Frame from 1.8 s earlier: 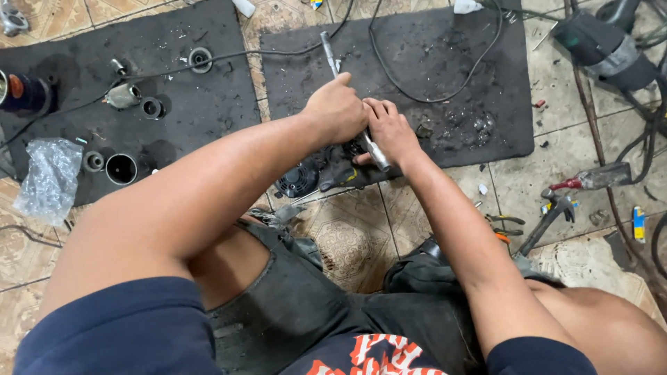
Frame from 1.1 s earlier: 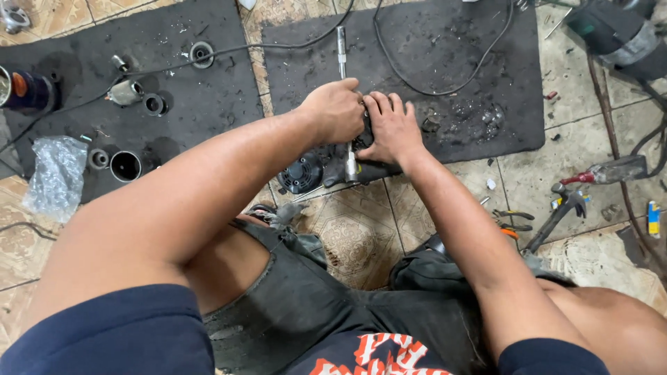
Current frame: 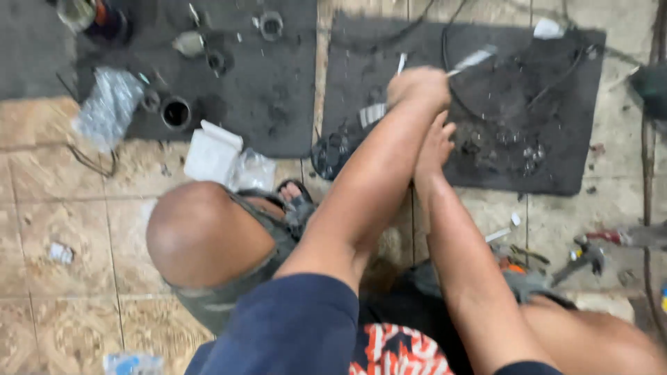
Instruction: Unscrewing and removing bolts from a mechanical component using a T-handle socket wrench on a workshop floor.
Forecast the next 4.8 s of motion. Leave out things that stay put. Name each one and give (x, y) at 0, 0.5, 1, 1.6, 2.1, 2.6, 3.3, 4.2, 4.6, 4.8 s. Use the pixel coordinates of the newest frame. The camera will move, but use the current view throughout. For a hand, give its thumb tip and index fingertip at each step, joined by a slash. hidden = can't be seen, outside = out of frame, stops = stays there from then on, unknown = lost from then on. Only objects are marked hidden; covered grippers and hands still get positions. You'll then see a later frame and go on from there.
Y-shaped steel socket wrench: (425, 87) (414, 80) (438, 84) (442, 99) (451, 92) (456, 88) (453, 84) (459, 76) (455, 69) (448, 69)
dark round alternator body: (420, 132) (425, 127) (427, 135) (434, 135) (433, 128) (440, 124) (437, 127) (435, 123) stops
left hand: (440, 93)/(434, 95) (391, 64)/(409, 66) (442, 95)/(448, 91) (449, 113)/(447, 104) (445, 110)/(464, 92) (462, 94)/(459, 96) (461, 91)/(456, 92) (451, 94)/(455, 87) (455, 87)/(452, 85) (449, 84)/(452, 78)
right hand: (421, 130)/(438, 117) (416, 118)/(435, 107) (439, 114)/(439, 100) (422, 127)/(429, 110) (427, 112)/(437, 101) (437, 114)/(444, 98) (440, 110)/(442, 95) (436, 112)/(445, 96) stops

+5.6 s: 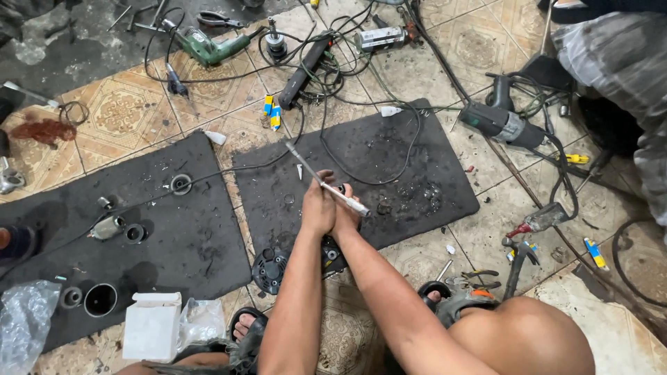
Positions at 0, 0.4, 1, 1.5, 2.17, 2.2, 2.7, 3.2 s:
left hand: (326, 189)/(331, 172) (328, 185)/(320, 190) (334, 185)/(329, 186) (331, 197)/(332, 182) (332, 186)/(328, 182) (331, 187)/(328, 181) (333, 193)/(324, 193) (330, 198)/(329, 184)
right hand: (330, 205)/(334, 195) (326, 209)/(330, 199) (327, 209)/(331, 190) (329, 198)/(334, 181) (329, 206)/(331, 193) (329, 205)/(331, 193) (336, 206)/(332, 200) (325, 203)/(328, 199)

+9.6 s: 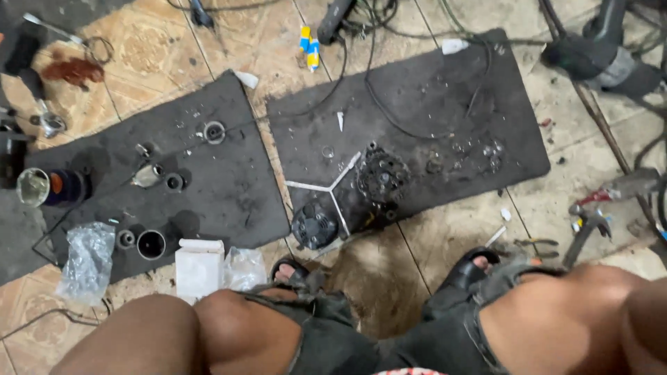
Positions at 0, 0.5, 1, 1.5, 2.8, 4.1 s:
Y-shaped steel socket wrench: (330, 190) (330, 190) (330, 190) (330, 190) (312, 139) (355, 130)
left hand: (653, 285)/(655, 284) (625, 320)/(646, 330) (642, 357)/(657, 371) (340, 140)/(330, 145) (325, 138)/(337, 131) (366, 132)/(374, 122)

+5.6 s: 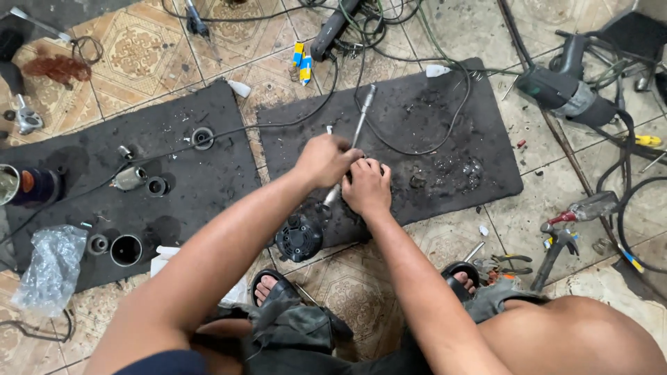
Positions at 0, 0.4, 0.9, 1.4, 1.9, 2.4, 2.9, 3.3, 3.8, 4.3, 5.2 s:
Y-shaped steel socket wrench: (351, 151) (350, 161) (352, 158) (349, 144) (350, 148) (357, 151) (348, 155) (360, 145) (361, 140) (338, 148) (354, 152)
left hand: (358, 157)/(349, 163) (345, 156)/(353, 154) (351, 164)/(354, 155) (351, 152)/(358, 148) (363, 155)/(351, 160) (349, 161)/(364, 144) (361, 141)/(360, 160) (376, 165)/(362, 159) (375, 154)/(370, 151) (366, 138)/(360, 158) (366, 152)/(359, 154)

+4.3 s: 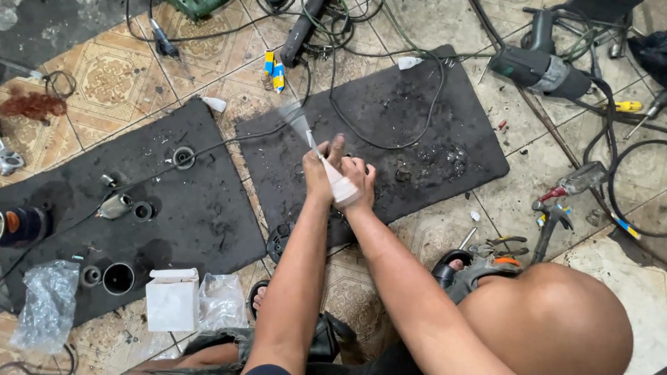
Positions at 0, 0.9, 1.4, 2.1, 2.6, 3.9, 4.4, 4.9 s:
Y-shaped steel socket wrench: (318, 154) (334, 156) (339, 160) (312, 131) (325, 137) (370, 147) (367, 148) (340, 156)
dark round alternator body: (346, 187) (351, 191) (350, 189) (352, 190) (347, 192) (362, 194) (364, 196) (353, 196)
left hand: (344, 141)/(342, 161) (346, 155)/(340, 158) (362, 157)/(349, 158) (323, 112)/(322, 126) (339, 119)/(336, 132) (379, 142)/(380, 142) (375, 160)/(389, 142) (350, 158)/(353, 145)
right hand: (345, 190)/(342, 173) (336, 182)/(342, 172) (339, 187)/(345, 168) (334, 181)/(337, 170) (335, 185)/(329, 178) (351, 210)/(376, 174) (358, 214)/(366, 170) (355, 227)/(361, 167)

